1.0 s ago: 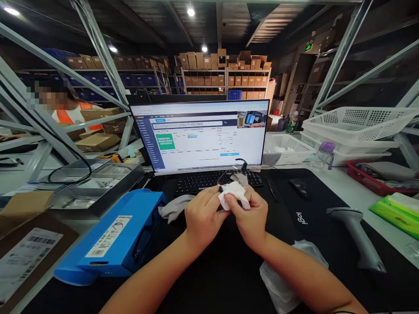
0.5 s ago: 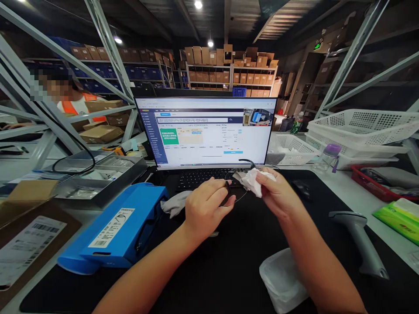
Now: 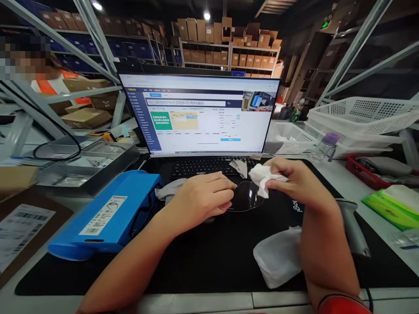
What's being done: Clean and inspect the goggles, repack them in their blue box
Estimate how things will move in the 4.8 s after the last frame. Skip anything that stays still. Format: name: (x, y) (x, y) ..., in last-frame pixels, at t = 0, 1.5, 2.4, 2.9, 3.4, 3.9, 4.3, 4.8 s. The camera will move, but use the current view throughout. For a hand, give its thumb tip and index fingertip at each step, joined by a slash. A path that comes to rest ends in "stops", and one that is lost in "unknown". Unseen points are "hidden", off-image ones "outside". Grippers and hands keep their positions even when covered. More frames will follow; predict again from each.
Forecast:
clear-lens goggles: (237, 196) (236, 201) (237, 200) (233, 180) (229, 184) (225, 174) (217, 165) (226, 177)
white cleaning tissue: (264, 179) (268, 197) (260, 191) (283, 152) (237, 170) (229, 175) (241, 179) (236, 180)
left hand: (233, 198)/(231, 200) (228, 201)/(228, 204) (233, 201)/(230, 201) (227, 186)/(222, 187) (228, 188)/(225, 187) (220, 176)/(220, 176) (219, 173)/(209, 170) (239, 192)/(228, 182)
right hand: (258, 185)/(282, 183) (266, 209)/(284, 190) (255, 198)/(272, 186) (275, 152)/(285, 148) (251, 178)/(230, 171) (228, 189)/(216, 189) (249, 184)/(242, 183) (231, 176)/(231, 169)

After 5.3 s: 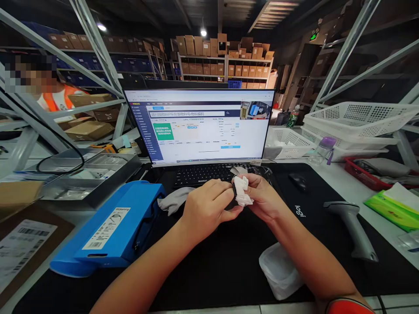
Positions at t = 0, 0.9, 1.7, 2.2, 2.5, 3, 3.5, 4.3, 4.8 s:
clear-lens goggles: (234, 192) (239, 191) (235, 189) (238, 189) (234, 190) (237, 192) (238, 193) (228, 180) (220, 175)
white cleaning tissue: (242, 191) (246, 179) (247, 181) (253, 176) (239, 182) (242, 187) (242, 187) (245, 180) (233, 175)
left hand: (241, 199)/(235, 197) (246, 204)/(236, 202) (237, 194)/(229, 195) (242, 198)/(232, 199) (238, 194)/(230, 195) (239, 202)/(229, 204) (240, 201)/(230, 205) (224, 183)/(219, 188) (218, 182)/(212, 180)
right hand: (238, 190)/(236, 182) (243, 177)/(238, 173) (249, 178)/(246, 175) (252, 176)/(251, 171) (237, 182)/(240, 173) (236, 185)/(238, 183) (240, 182)/(236, 184) (237, 178)/(242, 174) (234, 174)/(236, 169)

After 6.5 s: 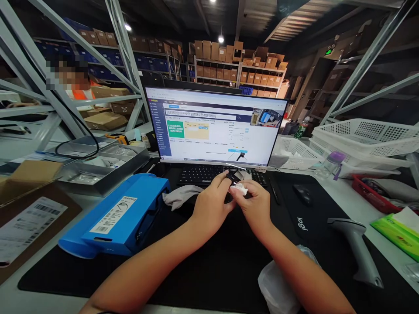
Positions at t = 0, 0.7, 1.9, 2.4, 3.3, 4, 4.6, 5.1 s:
clear-lens goggles: (234, 178) (236, 189) (230, 188) (230, 190) (225, 182) (229, 193) stops
white cleaning tissue: (240, 188) (254, 195) (269, 173) (240, 185) (259, 171) (238, 194) stops
left hand: (229, 194)/(231, 186) (206, 192)/(222, 168) (219, 185)/(223, 178) (219, 187)/(225, 175) (217, 178)/(220, 170) (228, 191)/(233, 182) (229, 190)/(233, 180) (226, 188)/(231, 176)
right hand: (231, 187)/(232, 193) (244, 193)/(249, 201) (262, 171)/(259, 170) (242, 188)/(234, 188) (262, 170)/(262, 167) (238, 193)/(239, 188) (241, 194)/(244, 186) (240, 193)/(243, 187)

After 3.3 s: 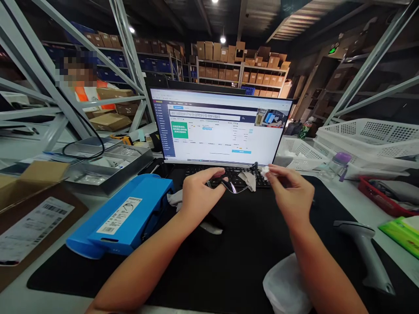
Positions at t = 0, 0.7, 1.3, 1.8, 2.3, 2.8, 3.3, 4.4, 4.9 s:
clear-lens goggles: (230, 183) (235, 194) (237, 194) (237, 192) (245, 203) (244, 202) (244, 201) (247, 204) (249, 203)
white cleaning tissue: (266, 172) (244, 195) (246, 196) (246, 196) (244, 194) (241, 191) (240, 191) (241, 193) (267, 199)
left hand: (223, 179)/(226, 171) (233, 192)/(238, 183) (235, 192)/(239, 181) (232, 189)/(236, 177) (234, 195)/(242, 183) (234, 195)/(241, 184) (238, 194)/(241, 182) (233, 197)/(247, 183) (240, 195)/(247, 181)
right hand: (269, 171)/(268, 168) (245, 194)/(246, 189) (248, 195)/(250, 188) (247, 194)/(249, 188) (243, 190)/(245, 187) (241, 187)/(242, 187) (238, 190)/(242, 186) (241, 195)/(242, 191) (271, 200)/(266, 195)

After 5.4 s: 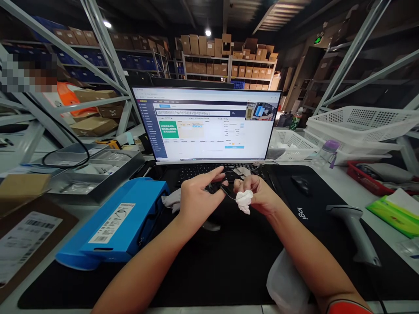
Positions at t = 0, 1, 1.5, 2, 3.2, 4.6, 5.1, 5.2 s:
clear-lens goggles: (227, 188) (211, 174) (218, 174) (234, 183) (245, 185) (242, 180) stops
white cleaning tissue: (244, 201) (303, 148) hidden hidden hidden hidden hidden hidden
left hand: (224, 182)/(225, 167) (204, 167)/(206, 154) (209, 172)/(214, 158) (225, 188)/(222, 155) (217, 181)/(226, 178) (228, 171)/(225, 171) (226, 173)/(224, 172) (226, 175)/(224, 174)
right hand: (246, 201)/(249, 195) (301, 143)/(300, 142) (281, 140)/(280, 138) (254, 176)/(245, 175) (267, 169)/(269, 170) (263, 176)/(263, 173) (264, 176)/(265, 172) (268, 173)/(267, 169)

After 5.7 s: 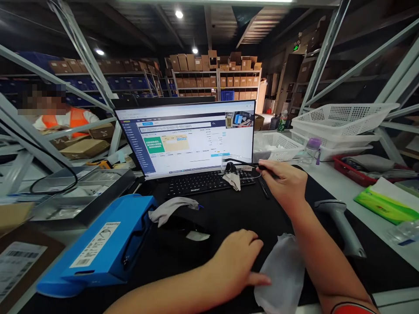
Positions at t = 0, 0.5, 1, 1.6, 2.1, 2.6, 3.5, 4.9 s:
clear-lens goggles: (242, 172) (233, 177) (230, 182) (214, 190) (199, 210) (190, 236) (192, 231) (194, 216)
translucent plastic sleeve: (280, 275) (223, 245) (172, 218) (153, 226) (148, 233) (144, 237) (148, 237) (163, 217)
right hand: (262, 166)/(255, 165) (255, 170)/(250, 168) (244, 177)/(246, 171) (232, 190)/(235, 183) (216, 208)/(219, 199) (217, 217)/(208, 224) (213, 213)/(209, 215) (208, 215)/(211, 210)

